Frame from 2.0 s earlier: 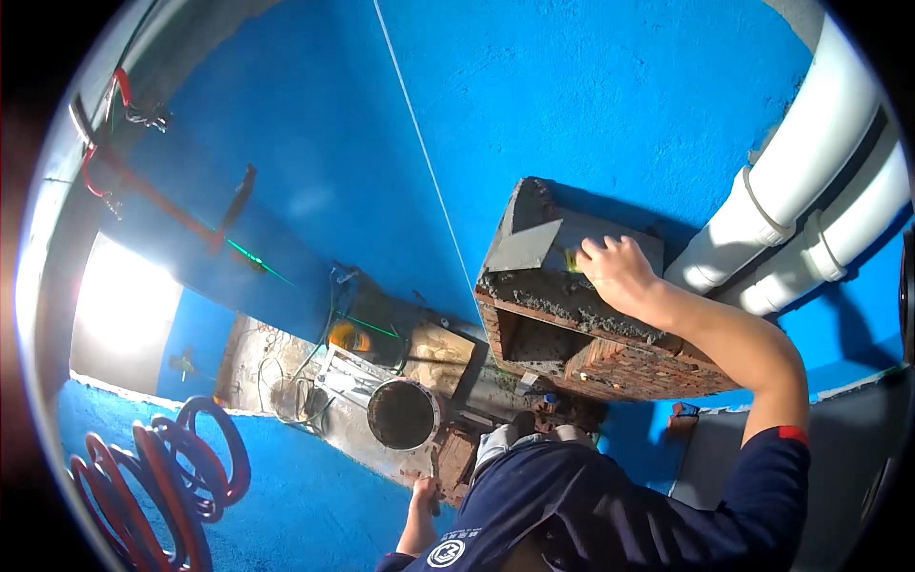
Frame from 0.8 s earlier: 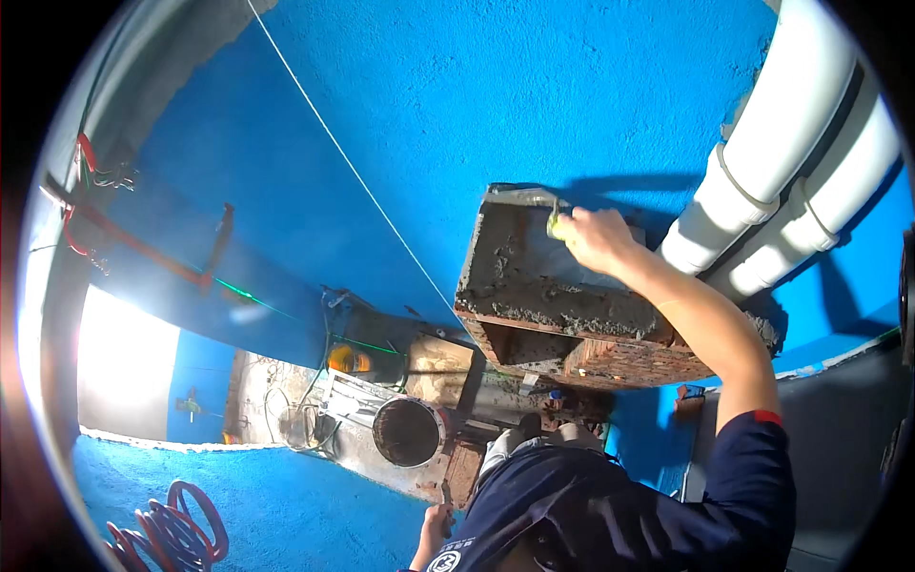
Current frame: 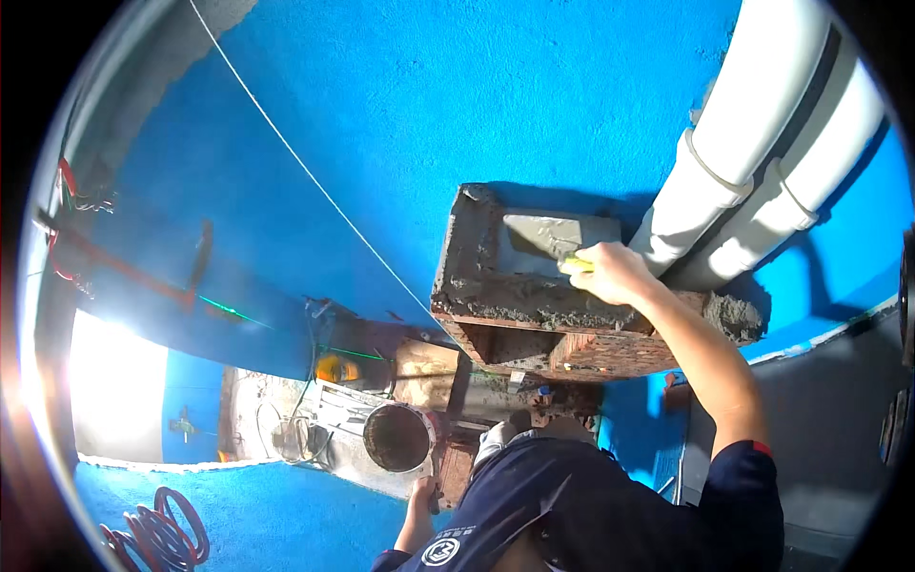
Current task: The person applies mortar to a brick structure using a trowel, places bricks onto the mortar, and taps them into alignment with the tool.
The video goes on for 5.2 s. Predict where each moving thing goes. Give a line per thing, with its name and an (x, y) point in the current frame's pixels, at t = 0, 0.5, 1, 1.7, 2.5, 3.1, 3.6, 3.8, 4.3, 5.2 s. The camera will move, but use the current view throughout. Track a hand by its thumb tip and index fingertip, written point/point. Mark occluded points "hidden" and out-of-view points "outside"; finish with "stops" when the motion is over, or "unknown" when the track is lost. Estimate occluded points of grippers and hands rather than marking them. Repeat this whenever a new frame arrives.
trowel with yellow handle: (558, 246) (528, 279) (517, 286) (552, 303) (669, 333) (566, 263) (677, 315) (716, 332) (756, 338) (778, 342)
left hand: (438, 481)/(438, 485) (443, 494)/(442, 499) (445, 486)/(444, 490) (451, 473)/(450, 478) (437, 469)/(436, 472) (441, 463)/(439, 468) (439, 489)/(436, 492) (434, 484)/(431, 486) (423, 442)/(421, 450) (431, 460)/(431, 466)
right hand: (577, 278)/(585, 269) (566, 330)/(562, 297) (555, 336)/(551, 305) (575, 332)/(565, 312) (701, 357)/(692, 332) (593, 247)/(577, 254) (720, 298)/(702, 292) (770, 335)/(752, 323) (792, 354)/(777, 347) (778, 386)/(787, 364)

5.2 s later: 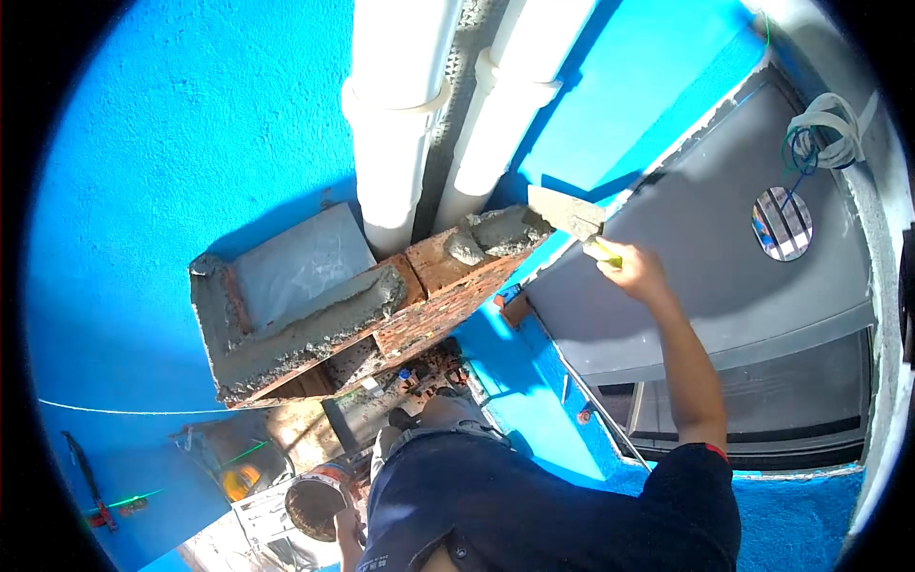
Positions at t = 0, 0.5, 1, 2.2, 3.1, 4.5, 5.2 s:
trowel with yellow handle: (578, 223) (573, 212) (514, 242) (549, 240) (523, 287) (475, 289) (508, 264)
left hand: (356, 508)/(360, 513) (353, 505)/(356, 509) (355, 509)/(356, 514) (345, 505)/(348, 510) (339, 500)/(343, 505) (358, 503)/(359, 506) (360, 506)/(362, 511)
right hand: (603, 264)/(601, 238) (605, 257)/(592, 232) (557, 286)/(532, 268) (560, 306)/(555, 276) (496, 325)/(499, 312) (505, 293)/(500, 314) (529, 276)/(536, 300)

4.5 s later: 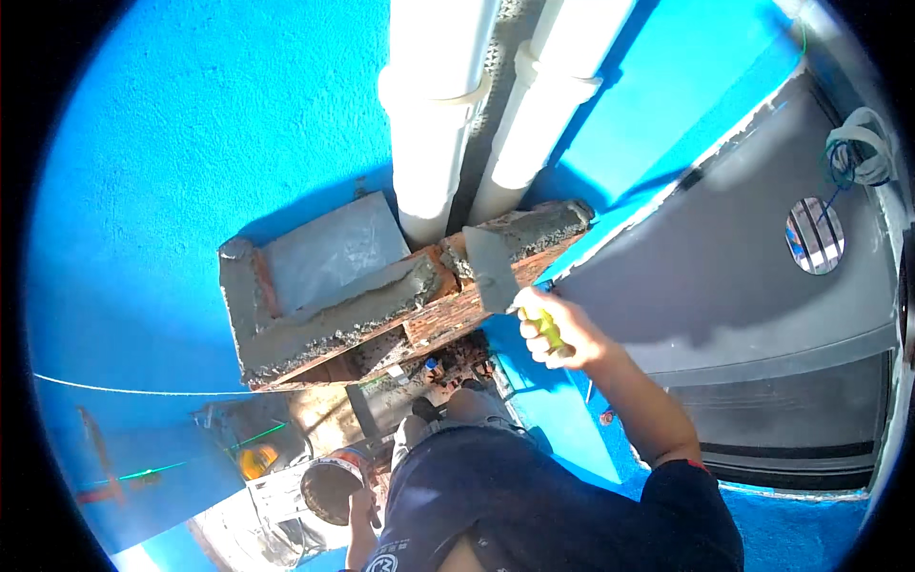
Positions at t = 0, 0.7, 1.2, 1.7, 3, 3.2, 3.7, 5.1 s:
trowel with yellow handle: (500, 283) (534, 259) (494, 288) (581, 239) (582, 201) (568, 212) (401, 283) (418, 346)
right hand: (531, 289)/(525, 310) (555, 272)/(562, 296) (523, 304)/(534, 326) (608, 241)/(602, 262) (606, 250)/(609, 239) (592, 246)/(588, 239) (452, 313)/(450, 300) (414, 404)/(415, 388)

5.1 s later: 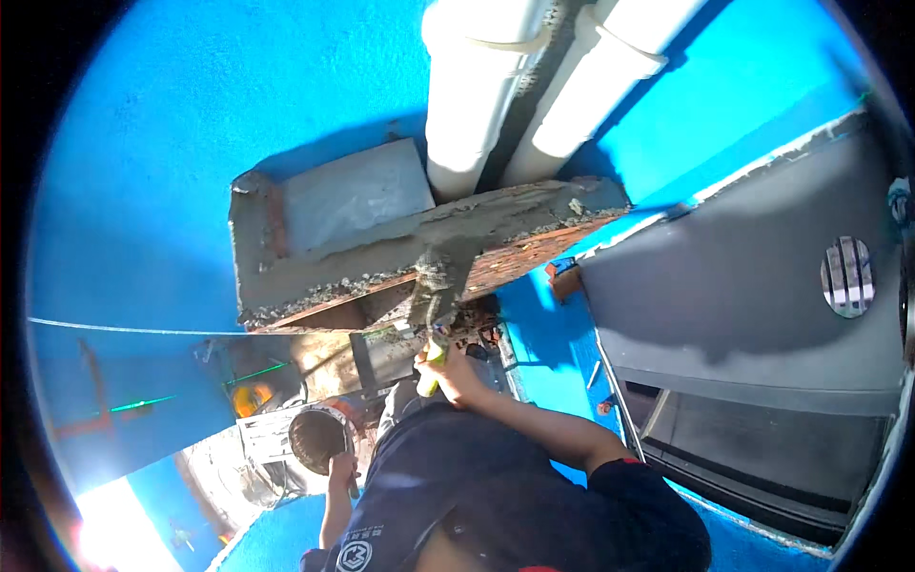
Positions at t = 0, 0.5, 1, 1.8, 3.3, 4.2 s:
trowel with yellow handle: (436, 303) (569, 218) (577, 245) (664, 214) (554, 235) (436, 301)
steel brick cleaver: (350, 453) (358, 450) (366, 449) (402, 450) (457, 480) (466, 494)
left hand: (355, 460)/(354, 464) (361, 457)/(360, 461) (370, 454)/(372, 457) (408, 459)/(408, 463) (472, 486)/(475, 489) (479, 495)/(482, 496)
right hand: (421, 363)/(425, 347) (584, 275)/(593, 262) (601, 285)/(613, 278) (661, 255)/(669, 252) (586, 271)/(586, 256) (483, 328)/(481, 303)

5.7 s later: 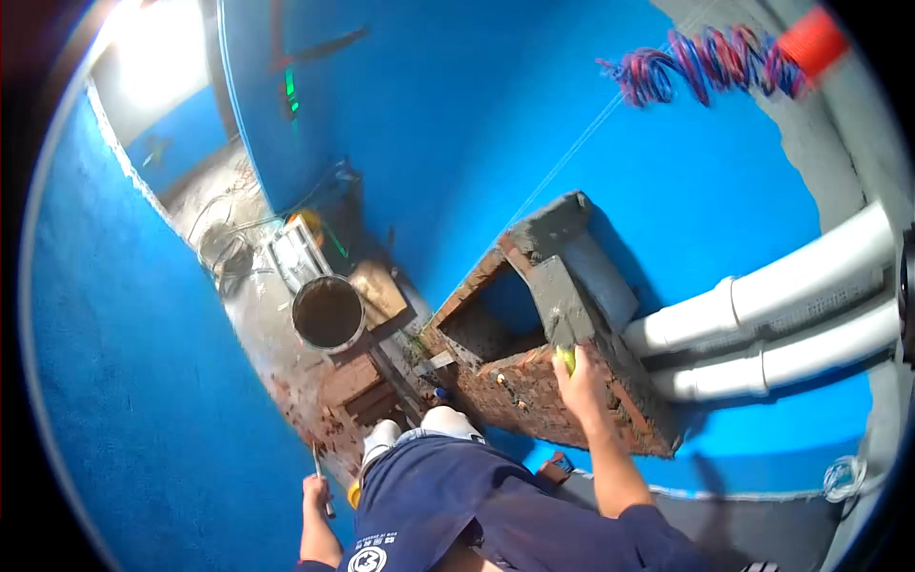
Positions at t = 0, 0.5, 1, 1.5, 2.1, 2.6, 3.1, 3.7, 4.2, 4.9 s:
trowel with yellow handle: (562, 315) (387, 330) (347, 310) stops
steel brick cleaver: (317, 468) (348, 494) (405, 414) (531, 476) (515, 497) (510, 467) (506, 383) (600, 339) (624, 340) (605, 410)
red brick: (349, 380) (349, 380) (349, 380) (349, 380) (364, 380) (405, 386) (434, 373) (549, 360) (550, 338) (546, 225)
left hand: (325, 479)/(327, 483) (359, 495)/(360, 495) (409, 409)/(413, 405) (339, 392)/(340, 372) (367, 399)/(354, 371) (373, 375)/(405, 380) (421, 378)/(432, 366) (555, 374)/(514, 339) (557, 342)/(554, 330) (553, 245)/(553, 197)
right hand: (557, 357)/(573, 350) (403, 333)/(408, 341) (415, 432)/(420, 434) (539, 504)/(544, 507) (524, 529)/(525, 535) (519, 503)/(520, 507) (520, 444)/(517, 438) (563, 421)/(558, 399) (592, 415)/(583, 404) (569, 450)/(559, 453)

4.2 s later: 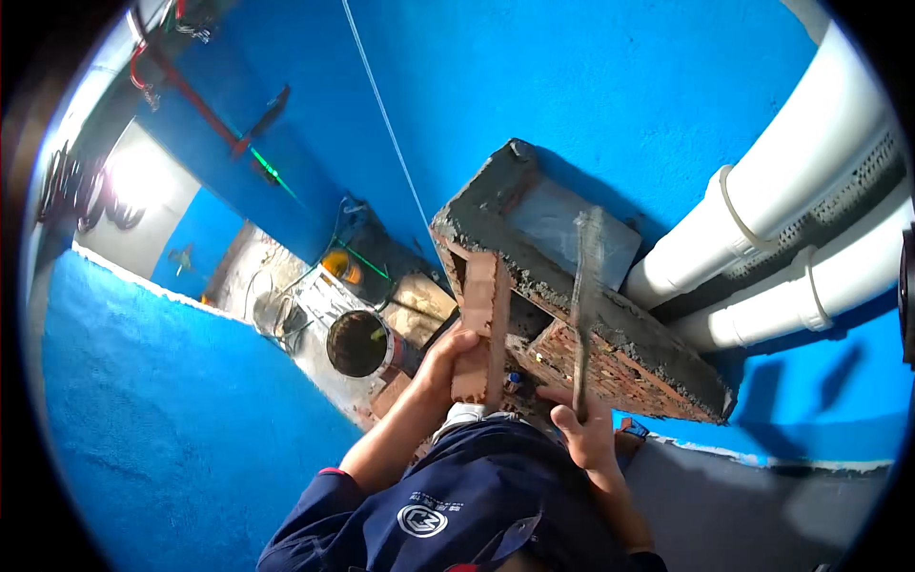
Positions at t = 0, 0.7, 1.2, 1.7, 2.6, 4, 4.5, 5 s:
steel brick cleaver: (583, 300) (612, 381) (609, 369) (600, 363) (583, 260) (499, 196) (494, 191) (512, 189)
red brick: (482, 329) (480, 191) (485, 188) (486, 187) (474, 187) (469, 200) stops
left hand: (475, 335)/(490, 315) (491, 211)/(472, 160) (501, 212)/(478, 162) (502, 212)/(478, 161) (491, 212)/(478, 178) (435, 279)/(435, 277) (453, 272)/(453, 273) (492, 260)/(487, 237)
right hand: (551, 409)/(549, 393) (566, 440)/(562, 443) (567, 434)/(562, 440) (565, 432)/(561, 439) (579, 357)/(564, 358) (531, 251)/(531, 229) (534, 250)/(535, 226) (549, 260)/(550, 234)

